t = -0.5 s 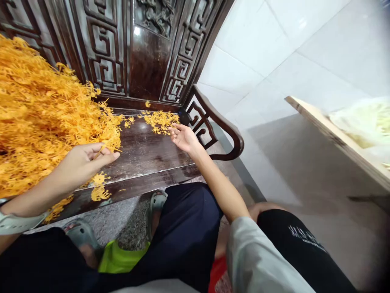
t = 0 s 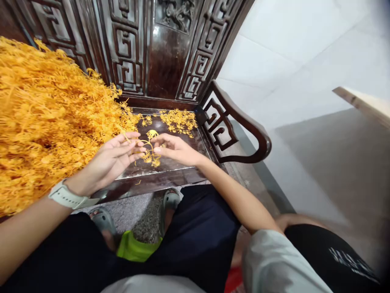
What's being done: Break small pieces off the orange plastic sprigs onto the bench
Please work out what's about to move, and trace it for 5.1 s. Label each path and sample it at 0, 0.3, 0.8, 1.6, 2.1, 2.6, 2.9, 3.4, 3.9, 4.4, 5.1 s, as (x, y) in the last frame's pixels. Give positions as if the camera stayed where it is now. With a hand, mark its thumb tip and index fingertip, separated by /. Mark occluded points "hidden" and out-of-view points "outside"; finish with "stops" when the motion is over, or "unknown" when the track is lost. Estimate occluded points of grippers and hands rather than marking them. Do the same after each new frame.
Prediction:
orange plastic sprig: (148, 149) (151, 160) (132, 169) (109, 147) (123, 142) (111, 141) (112, 141) (117, 139) (127, 139) (156, 148) (124, 143)
left hand: (138, 145)/(138, 137) (147, 153)/(146, 160) (143, 162)/(139, 176) (115, 138)/(116, 141) (124, 146)/(118, 149) (117, 137)/(111, 136) (119, 136)/(113, 137) (120, 136)/(117, 140) (114, 133)/(106, 120) (141, 151)/(140, 165) (120, 141)/(117, 155)
right hand: (154, 150)/(153, 144) (155, 140)/(161, 140) (178, 158)/(179, 156) (154, 158)/(151, 155) (140, 158)/(137, 148) (139, 146)/(140, 138) (148, 135)/(147, 137) (153, 124)/(161, 116) (153, 131)/(148, 131) (162, 131)/(164, 138) (178, 164)/(180, 163)

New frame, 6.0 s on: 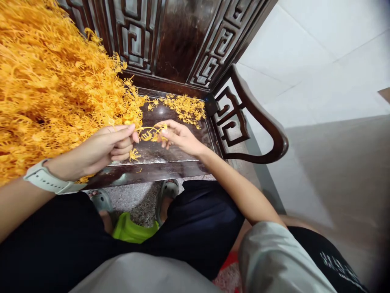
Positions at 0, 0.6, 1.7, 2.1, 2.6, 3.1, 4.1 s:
orange plastic sprig: (144, 136) (145, 161) (150, 143) (144, 162) (137, 166) (146, 158) (123, 135)
left hand: (139, 128)/(135, 144) (143, 155)/(131, 170) (140, 137)/(139, 152) (148, 172)/(141, 178) (141, 177)/(141, 175) (150, 168)/(151, 168) (117, 132)/(129, 137)
right hand: (161, 132)/(157, 129) (200, 95)/(194, 110) (170, 147)/(168, 150) (186, 124)/(189, 131) (183, 156)/(183, 154) (163, 154)/(159, 149) (159, 110)/(159, 108)

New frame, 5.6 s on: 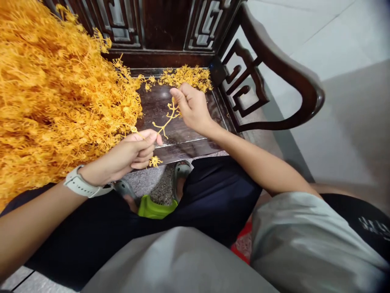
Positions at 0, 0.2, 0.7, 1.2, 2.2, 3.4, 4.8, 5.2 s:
orange plastic sprig: (162, 129) (164, 130) (161, 125) (159, 141) (156, 116) (164, 138) (151, 121) (155, 132)
left hand: (158, 135)/(158, 145) (163, 142)/(157, 147) (162, 136)/(156, 141) (152, 149)/(145, 152) (152, 133)/(147, 137) (156, 144)/(149, 149) (122, 115)/(129, 123) (139, 126)/(139, 134)
right hand: (172, 86)/(174, 102) (165, 93)/(172, 103) (164, 86)/(171, 98) (188, 117)/(195, 120) (157, 123)/(161, 129) (182, 115)/(188, 114) (149, 143)/(160, 143) (164, 142)/(173, 139)

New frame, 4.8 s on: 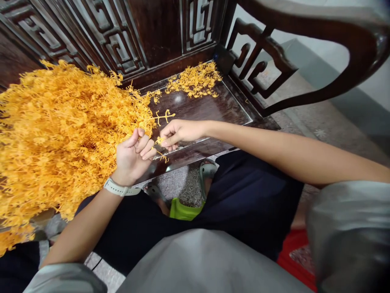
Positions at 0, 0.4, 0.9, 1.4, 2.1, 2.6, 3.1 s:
orange plastic sprig: (158, 130) (164, 138) (157, 132) (94, 121) (100, 117) (122, 129) (143, 150)
left hand: (136, 131)/(140, 136) (150, 137)/(149, 144) (141, 131)/(132, 139) (90, 127)/(77, 125) (98, 123)/(95, 125) (125, 126)/(126, 133) (155, 154)/(150, 163)
right hand: (160, 149)/(170, 147) (174, 146)/(183, 141) (170, 150)/(181, 141) (179, 166)/(186, 162) (177, 117)/(176, 116) (154, 96)/(153, 92) (159, 102)/(157, 94)

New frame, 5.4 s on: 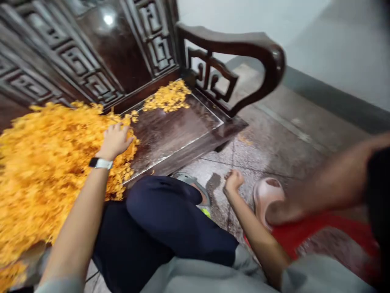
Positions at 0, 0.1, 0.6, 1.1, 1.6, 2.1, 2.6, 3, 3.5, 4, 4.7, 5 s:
bushy orange plastic sprig: hidden hidden hidden (92, 128) (121, 145) (145, 132) (197, 111) (165, 129) (140, 150) (131, 154) (117, 154) (116, 154)
left hand: (134, 139)/(130, 133) (129, 140)/(126, 135) (93, 125)/(94, 124) (77, 133)/(85, 124) (125, 146)/(118, 126) (124, 151)/(113, 136) (109, 150)/(101, 142) (128, 130)/(135, 122) (131, 139)/(130, 142) (111, 129)/(110, 145) (110, 131)/(98, 138) (111, 140)/(100, 139)
right hand: (231, 162)/(226, 164) (229, 160)/(227, 161) (121, 148)/(127, 137) (103, 136)/(108, 141) (120, 139)/(125, 136) (146, 120)/(146, 125) (192, 97)/(194, 91) (163, 111)/(157, 117) (145, 133)/(147, 136) (131, 136)/(136, 137) (119, 149)/(140, 159) (124, 152)/(141, 164)

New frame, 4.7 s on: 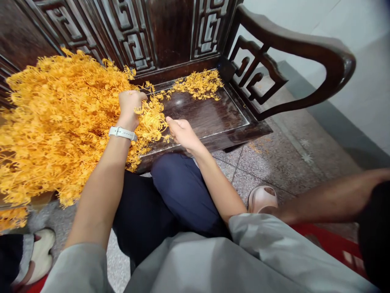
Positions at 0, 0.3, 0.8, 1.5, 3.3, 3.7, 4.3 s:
bushy orange plastic sprig: (152, 120) (152, 120) (139, 98) (147, 105) (145, 120) (150, 117) (156, 113)
left hand: (146, 96)/(136, 99) (144, 106)/(137, 101) (126, 89)/(118, 95) (131, 81)/(121, 94) unknown
right hand: (164, 114)/(176, 132) (171, 118)/(178, 137) (199, 149)/(203, 166) (216, 88)/(204, 95) (163, 137)/(165, 150) (197, 195)/(187, 195) (197, 102)/(190, 106)

